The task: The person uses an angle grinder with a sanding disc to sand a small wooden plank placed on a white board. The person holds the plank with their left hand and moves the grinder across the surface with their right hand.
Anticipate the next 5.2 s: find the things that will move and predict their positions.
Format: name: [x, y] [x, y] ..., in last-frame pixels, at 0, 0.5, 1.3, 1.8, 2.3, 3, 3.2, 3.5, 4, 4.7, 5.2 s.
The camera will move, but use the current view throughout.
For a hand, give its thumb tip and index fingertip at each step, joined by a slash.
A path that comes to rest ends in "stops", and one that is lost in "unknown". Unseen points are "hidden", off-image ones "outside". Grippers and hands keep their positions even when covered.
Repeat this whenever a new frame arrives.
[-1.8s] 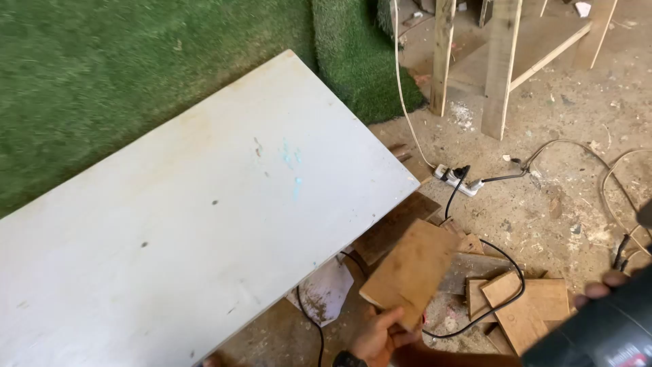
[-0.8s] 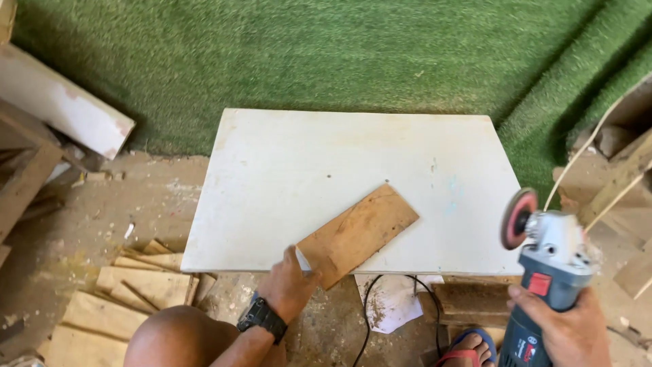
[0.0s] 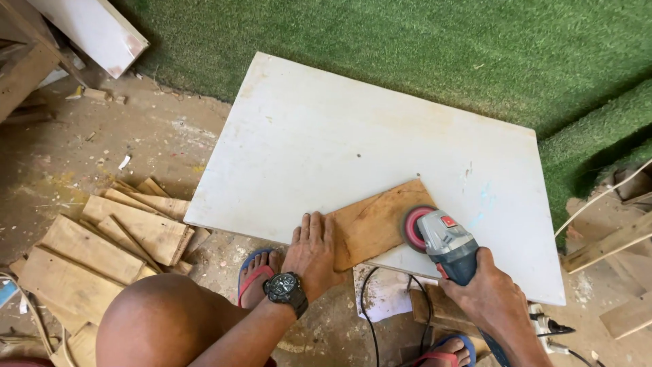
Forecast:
blue angle grinder with sanding disc: [455, 255] [458, 250] [458, 244] [451, 260] [459, 256] [472, 250] [454, 259] [481, 247] [484, 248] [475, 235] [473, 247]
left hand: [347, 277]/[329, 215] [346, 279]/[332, 220] [345, 280]/[335, 237] stops
right hand: [442, 281]/[476, 270] [440, 275]/[472, 255] [445, 272]/[476, 249] [433, 277]/[469, 271] [444, 283]/[475, 263] [456, 277]/[490, 255] [440, 286]/[470, 268] [463, 270]/[497, 255] [467, 271]/[500, 261] [461, 261]/[489, 244] [455, 270]/[486, 259]

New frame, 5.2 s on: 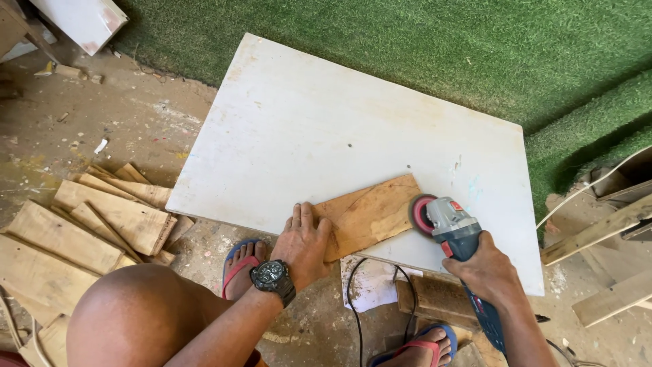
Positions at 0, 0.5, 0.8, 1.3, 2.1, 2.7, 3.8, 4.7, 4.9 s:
blue angle grinder with sanding disc: [459, 239] [478, 237] [471, 240] [442, 244] [415, 239] [435, 230] [398, 215] [407, 205] [398, 204]
left hand: [330, 269]/[322, 229] [329, 270]/[321, 226] [330, 270]/[322, 226] [329, 269]/[321, 224] [327, 269]/[312, 242] [330, 269]/[318, 231] [329, 270]/[316, 241] stops
right hand: [443, 260]/[472, 250] [460, 260]/[490, 246] [454, 262]/[482, 251] [427, 269]/[455, 251] [405, 266]/[431, 244] [422, 256]/[450, 233] [383, 246]/[408, 226] [392, 237]/[420, 219] [385, 233]/[413, 213]

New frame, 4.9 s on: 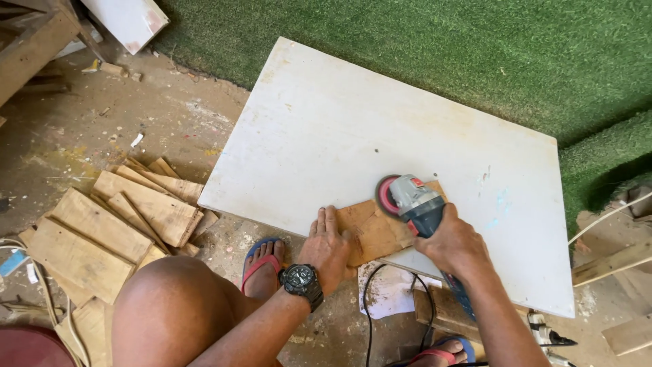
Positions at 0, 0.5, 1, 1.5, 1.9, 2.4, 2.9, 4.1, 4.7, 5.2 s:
blue angle grinder with sanding disc: [425, 212] [437, 210] [447, 209] [462, 205] [446, 210] [444, 207] [425, 215] [488, 220] [477, 251] [482, 234]
left hand: [352, 274]/[339, 245] [351, 274]/[337, 246] [353, 272]/[339, 245] [352, 274]/[339, 244] [354, 273]/[340, 243] [352, 272]/[339, 244] [352, 272]/[338, 245] [350, 275]/[345, 233] [355, 279]/[360, 213] [358, 275]/[353, 218]
right hand: [411, 240]/[439, 222] [416, 240]/[447, 226] [431, 238]/[460, 223] [445, 230]/[474, 216] [433, 238]/[460, 213] [433, 237]/[457, 215] [416, 247]/[441, 211] [468, 239]/[493, 227] [459, 275]/[487, 263] [465, 254]/[497, 244]

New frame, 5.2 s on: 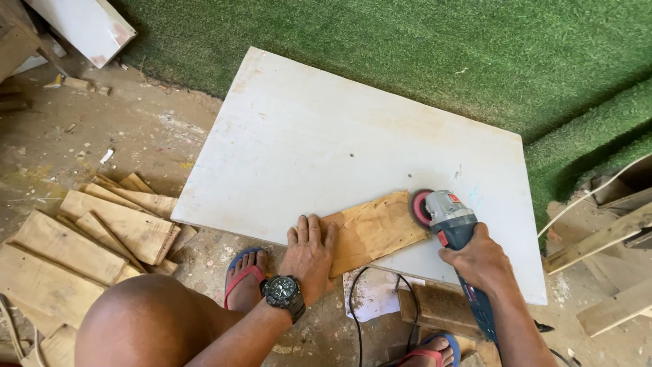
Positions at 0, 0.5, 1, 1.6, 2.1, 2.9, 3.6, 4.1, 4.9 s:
blue angle grinder with sanding disc: [455, 229] [446, 214] [435, 226] [395, 225] [407, 220] [414, 217] [400, 221] [447, 216] [463, 224]
left hand: [339, 278]/[332, 222] [339, 283]/[323, 221] [338, 287]/[323, 221] [334, 290]/[316, 225] [334, 289]/[314, 233] [330, 289]/[316, 238] stops
right hand: [440, 250]/[470, 239] [428, 239]/[457, 218] [421, 253]/[447, 232] [386, 257]/[410, 228] [399, 253]/[422, 217] [403, 248]/[428, 222] [391, 253]/[414, 217] [432, 241]/[460, 222] [446, 246]/[473, 238]

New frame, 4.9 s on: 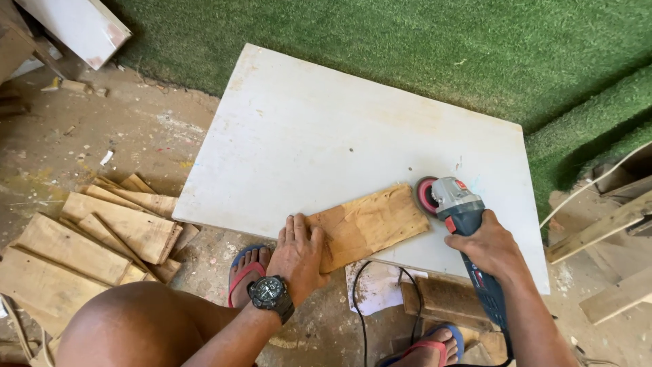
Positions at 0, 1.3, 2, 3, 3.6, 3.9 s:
blue angle grinder with sanding disc: [464, 216] [455, 250] [431, 267] [419, 221] [414, 214] [412, 216]
right hand: [446, 238]/[473, 230] [434, 277]/[469, 251] [421, 294]/[447, 277] [405, 250]/[430, 230] [402, 245]/[428, 216] [401, 249]/[426, 215]

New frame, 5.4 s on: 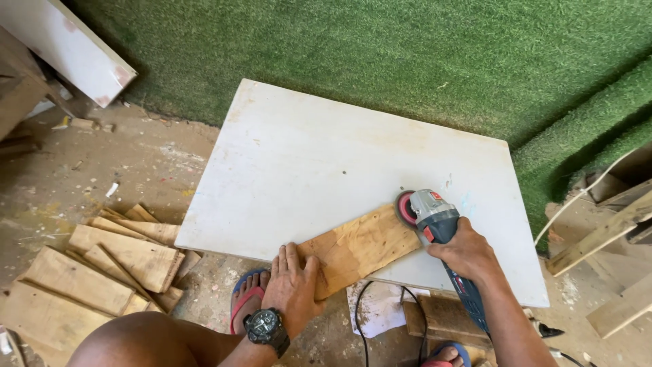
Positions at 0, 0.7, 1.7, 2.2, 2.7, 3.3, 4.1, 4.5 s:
small wooden plank: [356, 250] [352, 252] [358, 256] [352, 256] [348, 262] [372, 261] [374, 273] [378, 271]
blue angle grinder with sanding disc: [440, 226] [434, 214] [549, 336] [548, 338] [542, 339] [518, 327] [451, 292] [438, 298]
left hand: [326, 305]/[311, 265] [321, 305]/[309, 267] [364, 333]/[346, 298] [323, 252]/[333, 207] [301, 252]/[355, 215] [354, 294]/[320, 242] [347, 294]/[350, 290] [346, 294]/[346, 304]
right hand: [427, 248]/[453, 235] [425, 240]/[448, 222] [547, 313]/[526, 316] [544, 322]/[524, 320] [541, 323]/[523, 319] [512, 307]/[504, 310] [435, 320]/[468, 309] [426, 324]/[454, 308]

